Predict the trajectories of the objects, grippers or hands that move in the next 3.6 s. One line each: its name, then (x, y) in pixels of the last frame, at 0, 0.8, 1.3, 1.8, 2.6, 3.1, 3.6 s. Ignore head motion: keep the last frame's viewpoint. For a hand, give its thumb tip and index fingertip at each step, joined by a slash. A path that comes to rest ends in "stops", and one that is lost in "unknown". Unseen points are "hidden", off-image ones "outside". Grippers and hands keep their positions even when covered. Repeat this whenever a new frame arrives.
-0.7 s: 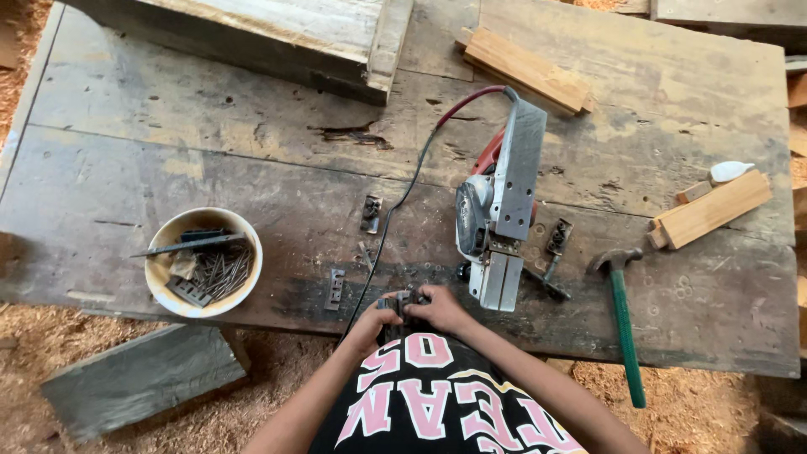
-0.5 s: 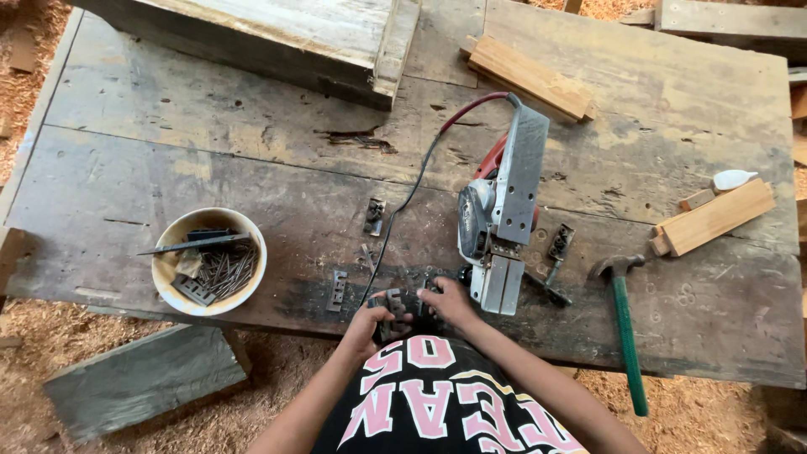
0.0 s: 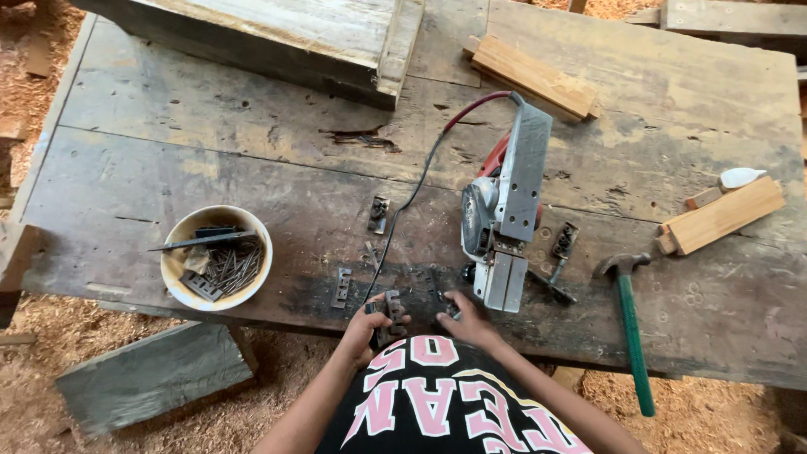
notched metal blade plate: (395, 310) (449, 293) (428, 283) (338, 288) hidden hidden hidden
small dark rectangular block: (380, 328) (423, 313) (420, 312) (568, 264) (570, 282) (565, 277) (560, 286)
left hand: (387, 322)/(394, 292) (419, 292)/(438, 268) (386, 281)/(421, 270) (349, 294)/(332, 274) (351, 285)/(339, 274) (358, 286)/(345, 273) (351, 285)/(344, 279)
right hand: (441, 317)/(447, 293) (492, 326)/(489, 318) (424, 338)/(441, 305) (554, 273)/(577, 271) (572, 288)/(585, 278) (573, 279)/(583, 270) (574, 257)/(581, 248)

